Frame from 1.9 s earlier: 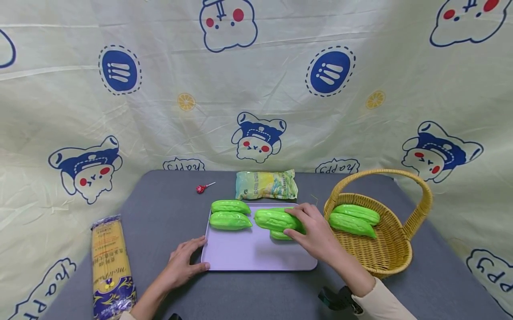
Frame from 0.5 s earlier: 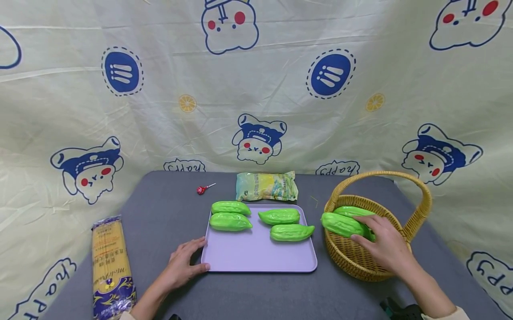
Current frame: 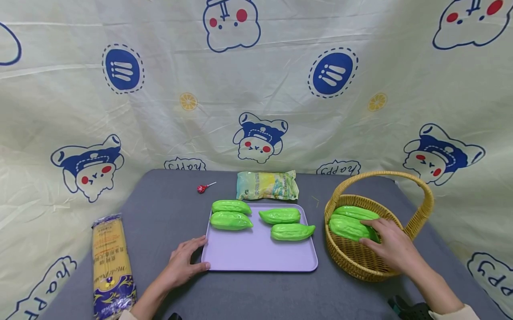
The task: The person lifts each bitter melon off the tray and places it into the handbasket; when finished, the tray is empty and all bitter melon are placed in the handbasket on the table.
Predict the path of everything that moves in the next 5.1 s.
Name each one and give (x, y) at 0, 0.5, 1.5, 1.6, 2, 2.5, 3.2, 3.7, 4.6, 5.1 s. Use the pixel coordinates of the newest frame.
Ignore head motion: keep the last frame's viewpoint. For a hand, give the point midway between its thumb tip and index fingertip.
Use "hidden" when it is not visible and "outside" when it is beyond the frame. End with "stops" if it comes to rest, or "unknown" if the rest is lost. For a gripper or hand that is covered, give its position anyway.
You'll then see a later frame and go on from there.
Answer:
green bitter melon: (353, 229) (351, 233) (352, 237) stops
right hand: (366, 230) (365, 233) (364, 237) (364, 238) (364, 239) (363, 239) (363, 238) (363, 237) (349, 229) (332, 228)

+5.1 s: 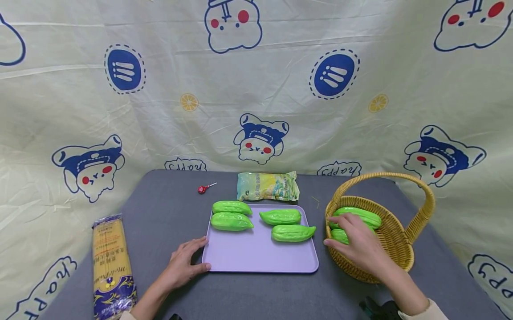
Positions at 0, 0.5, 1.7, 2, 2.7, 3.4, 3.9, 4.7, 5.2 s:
right hand: (333, 229) (309, 230) (260, 224) (252, 220) (244, 217) (242, 216) (241, 219) (243, 220) (251, 220)

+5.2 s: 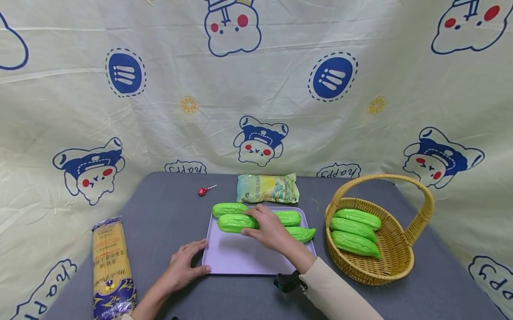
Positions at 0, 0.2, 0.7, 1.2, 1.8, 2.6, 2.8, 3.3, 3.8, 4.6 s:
green bitter melon: (239, 223) (244, 224) (263, 226) (289, 229) (330, 234) (355, 240) (356, 241) (355, 242) (357, 236) (355, 238)
right hand: (251, 221) (256, 222) (275, 225) (302, 228) (342, 234) (366, 239) (368, 241) (365, 243) (368, 237) (361, 234)

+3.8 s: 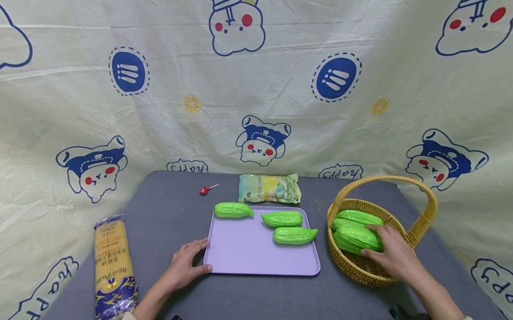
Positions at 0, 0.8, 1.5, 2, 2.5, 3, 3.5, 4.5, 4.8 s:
green bitter melon: (360, 237) (358, 239) (357, 246) (360, 257) (361, 258) (360, 257) (365, 259) stops
right hand: (370, 238) (363, 235) (363, 243) (363, 249) (362, 253) (359, 251) (357, 246) (319, 238) (309, 238)

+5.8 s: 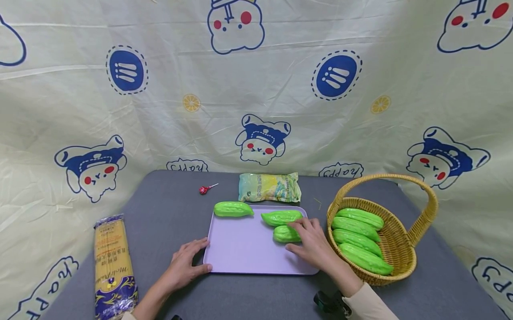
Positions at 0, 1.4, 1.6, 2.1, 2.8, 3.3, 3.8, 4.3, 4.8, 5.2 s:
green bitter melon: (291, 234) (287, 242) (287, 241) (287, 240) (288, 240) (283, 245) (281, 245) (288, 239) (300, 237) (311, 235)
right hand: (295, 233) (291, 236) (295, 236) (294, 233) (303, 244) (299, 245) (299, 245) (305, 241) (316, 240) (328, 239)

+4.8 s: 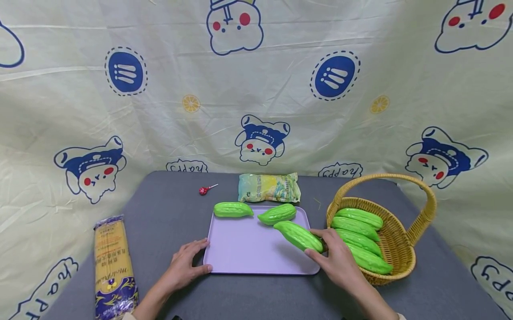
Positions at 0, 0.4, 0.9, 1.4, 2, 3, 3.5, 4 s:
green bitter melon: (300, 236) (311, 234) (335, 234) (358, 236) (378, 236) (388, 240) (390, 243) (389, 244)
right hand: (316, 240) (327, 238) (350, 237) (372, 240) (392, 240) (402, 244) stops

